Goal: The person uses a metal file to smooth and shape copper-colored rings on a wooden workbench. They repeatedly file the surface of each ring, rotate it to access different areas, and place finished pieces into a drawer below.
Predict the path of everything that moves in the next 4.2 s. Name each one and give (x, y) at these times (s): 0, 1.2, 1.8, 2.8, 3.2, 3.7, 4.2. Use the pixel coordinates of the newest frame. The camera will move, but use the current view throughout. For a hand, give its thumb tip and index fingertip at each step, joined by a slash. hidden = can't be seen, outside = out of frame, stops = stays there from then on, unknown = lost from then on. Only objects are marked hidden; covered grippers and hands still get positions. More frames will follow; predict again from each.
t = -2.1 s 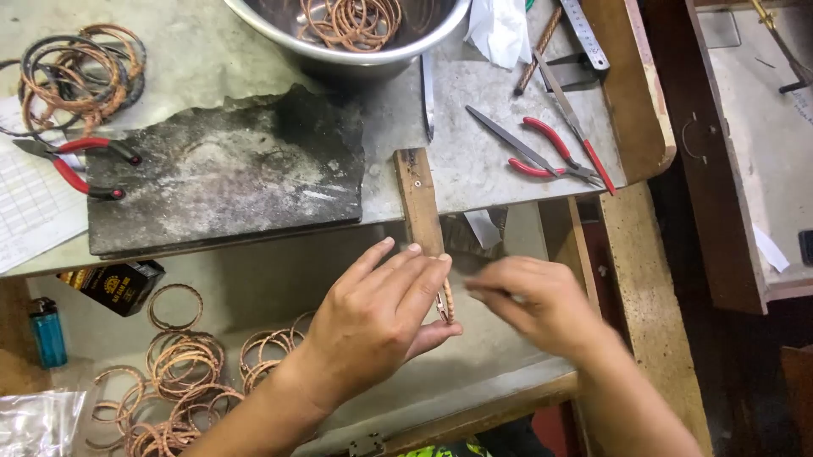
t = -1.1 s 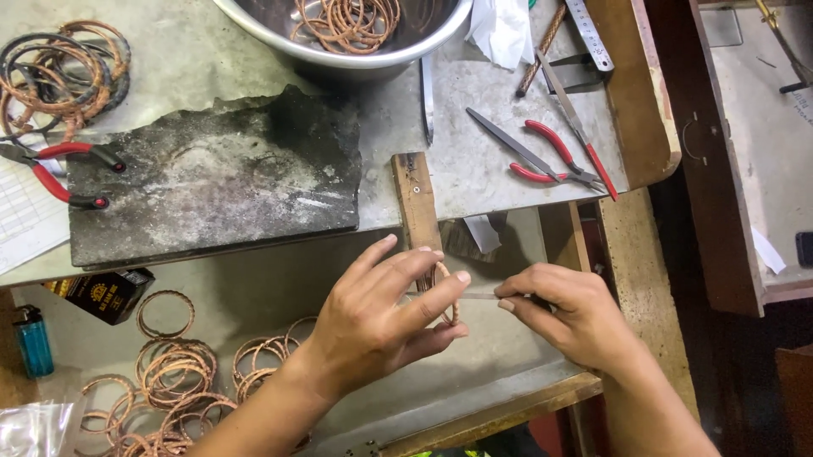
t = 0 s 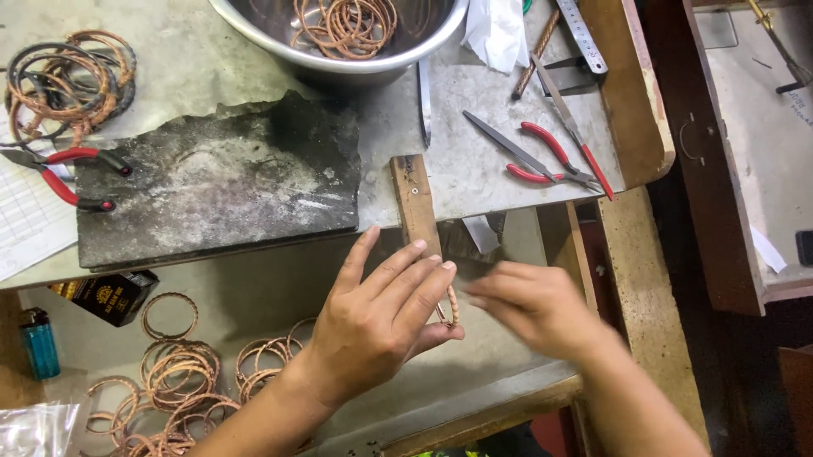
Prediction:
left hand: (469, 332)/(449, 270) (470, 329)/(443, 256) (467, 332)/(443, 256) (446, 310)/(453, 257) (457, 323)/(449, 261) (460, 333)/(445, 261) (460, 336)/(439, 259)
right hand: (475, 305)/(462, 288) (465, 281)/(461, 276) (465, 285)/(458, 276) (467, 289)/(460, 280) (485, 302)/(472, 290) (461, 294)/(460, 282) (490, 308)/(486, 300)

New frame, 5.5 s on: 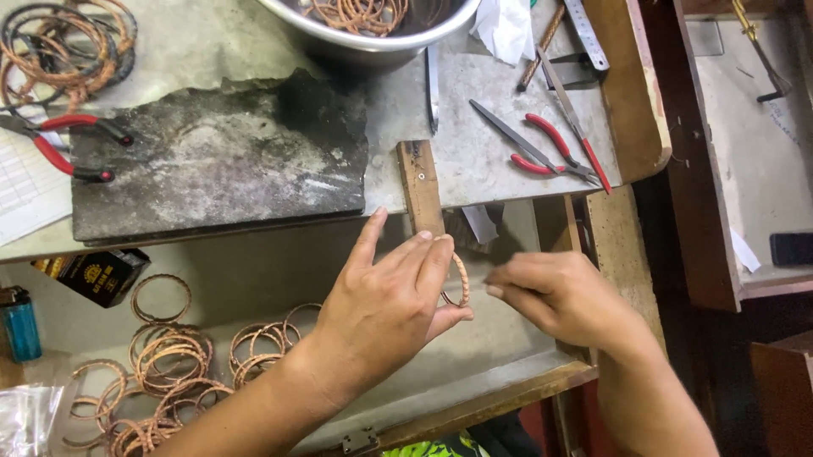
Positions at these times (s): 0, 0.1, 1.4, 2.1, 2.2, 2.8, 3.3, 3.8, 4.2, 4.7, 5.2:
thin metal needle file: (475, 284) (455, 273) (449, 275) (466, 276) (472, 277) (472, 285) (459, 276) (466, 271) (452, 272) (467, 281) (461, 281)
left hand: (468, 319)/(444, 242) (466, 320)/(444, 242) (466, 317)/(445, 245) (452, 307)/(458, 241) (455, 311)/(458, 242) (453, 319)/(455, 247) (456, 314)/(456, 240) (459, 314)/(459, 239) (462, 319)/(448, 244) (459, 322)/(447, 245) (456, 323)/(442, 246)
right hand: (493, 293)/(490, 288) (470, 274)/(468, 275) (465, 269)/(458, 269) (480, 283)/(471, 276) (488, 288)/(476, 275) (491, 291)/(483, 282) (470, 276)/(469, 276) (477, 279)/(478, 274) (466, 272)/(458, 267) (478, 290)/(475, 286) (476, 294)/(469, 281)

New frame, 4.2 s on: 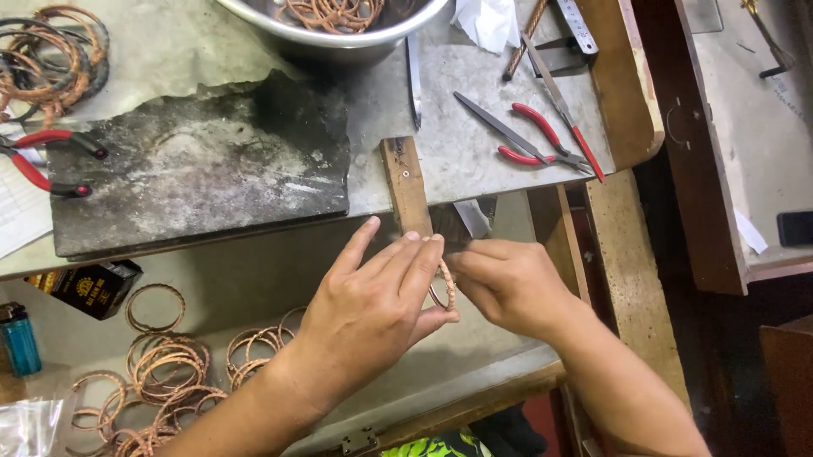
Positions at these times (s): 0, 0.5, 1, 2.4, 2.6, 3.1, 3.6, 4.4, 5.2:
thin metal needle file: (443, 270) (458, 278) (452, 279) (454, 276) (446, 274) (474, 289) (457, 271) (463, 278) (479, 286)
left hand: (454, 318)/(436, 242) (451, 321)/(435, 244) (447, 322)/(430, 245) (459, 318)/(436, 238) (460, 316)/(436, 233) (445, 305)/(450, 235) stops
right hand: (457, 269)/(449, 265) (470, 288)/(467, 283) (467, 291)/(461, 279) (465, 277)/(463, 267) (463, 268)/(459, 275) (513, 287)/(496, 285) (476, 268)/(463, 270) (481, 279)/(466, 277) (512, 291)/(501, 288)

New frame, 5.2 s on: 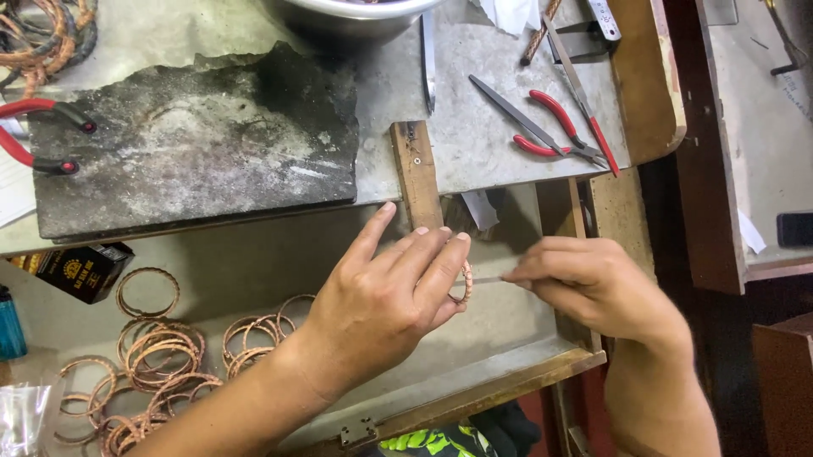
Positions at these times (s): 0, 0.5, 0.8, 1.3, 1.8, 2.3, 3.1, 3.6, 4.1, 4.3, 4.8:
thin metal needle file: (489, 279) (468, 269) (466, 265) (468, 270) (475, 268) (463, 266) (467, 269) (458, 266) (472, 267) (477, 264) (483, 280)
twisted copper bangle: (460, 282) (457, 283) (454, 276) (456, 275) (463, 273) (459, 274) (457, 273) (452, 274) (441, 274) (444, 273) (439, 263)
left hand: (457, 297)/(462, 242) (457, 305)/(459, 246) (466, 306)/(454, 239) (463, 311)/(451, 238) (465, 310)/(457, 235) (468, 309)/(456, 242) (471, 308)/(452, 235) (470, 305)/(447, 236) (456, 298)/(450, 242) (458, 299)/(455, 244) (465, 291)/(470, 252)
right hand: (524, 285)/(512, 281) (477, 271)/(468, 265) (488, 266)/(472, 262) (488, 276)/(473, 267) (493, 271)/(481, 267) (473, 273)/(469, 269) (492, 275)/(475, 266) (471, 271)/(461, 265) (513, 271)/(493, 266) (521, 273)/(505, 267) (521, 288)/(505, 281)

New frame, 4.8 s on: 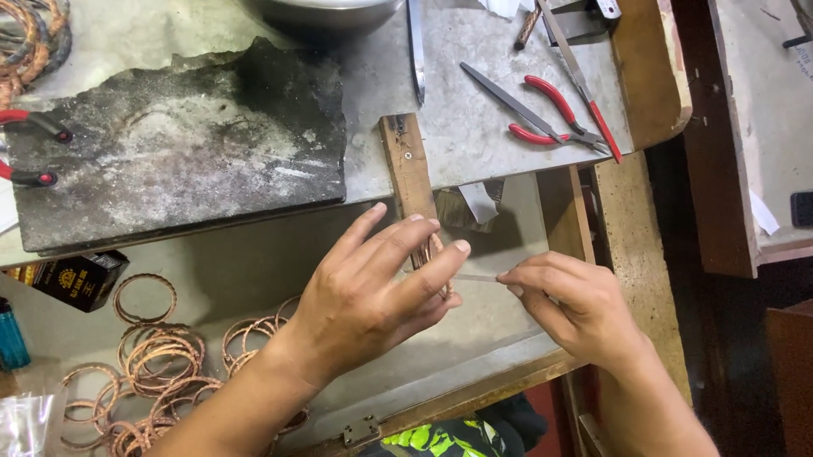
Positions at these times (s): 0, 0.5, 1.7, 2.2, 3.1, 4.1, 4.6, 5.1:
thin metal needle file: (480, 278) (491, 282) (469, 264) (459, 263) (460, 255) (467, 263) (509, 256) (493, 263)
twisted copper bangle: (431, 264) (441, 265) (445, 269) (442, 264) (445, 262) (446, 269) (408, 265) (137, 309)
left hand: (459, 292)/(461, 252) (455, 282)/(456, 238) (460, 270)/(460, 244) (463, 287)/(454, 232) (457, 293)/(448, 220) (463, 294)/(450, 229) (446, 309)/(397, 219) (217, 335)/(70, 268)
right hand: (520, 284)/(503, 278) (547, 293)/(527, 286) (479, 271)/(470, 262) (469, 266)/(461, 259) (475, 262)/(466, 251) (489, 264)/(478, 263) (553, 280)/(546, 272) (534, 294)/(529, 287)

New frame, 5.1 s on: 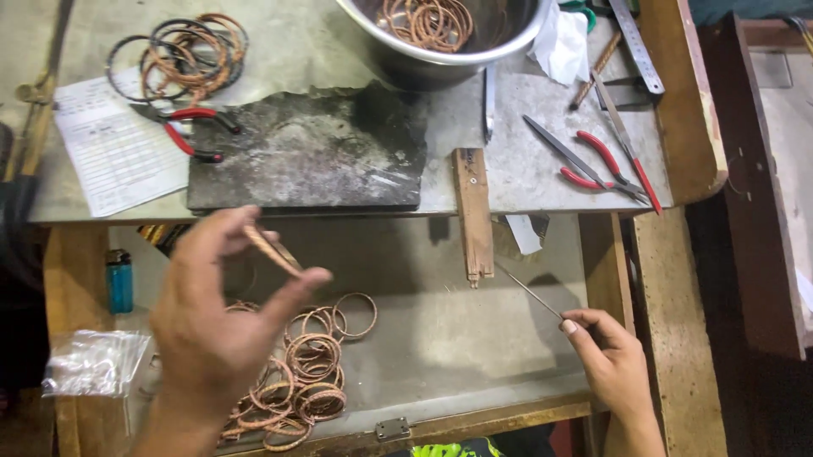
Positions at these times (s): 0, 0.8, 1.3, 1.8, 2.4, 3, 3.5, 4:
thin metal needle file: (531, 293) (528, 301) (529, 306) (527, 305) (505, 325) (506, 308) (532, 321) (538, 328)
twisted copper bangle: hidden hidden hidden hidden (319, 320) (425, 353) (461, 400) (455, 372)
right hand: (569, 327)/(564, 321) (557, 331)/(554, 328) (558, 333)/(554, 328) (557, 334)/(553, 330) (525, 355)/(520, 338) (457, 357)/(433, 341) (476, 367)/(468, 369) (476, 372)/(467, 370)

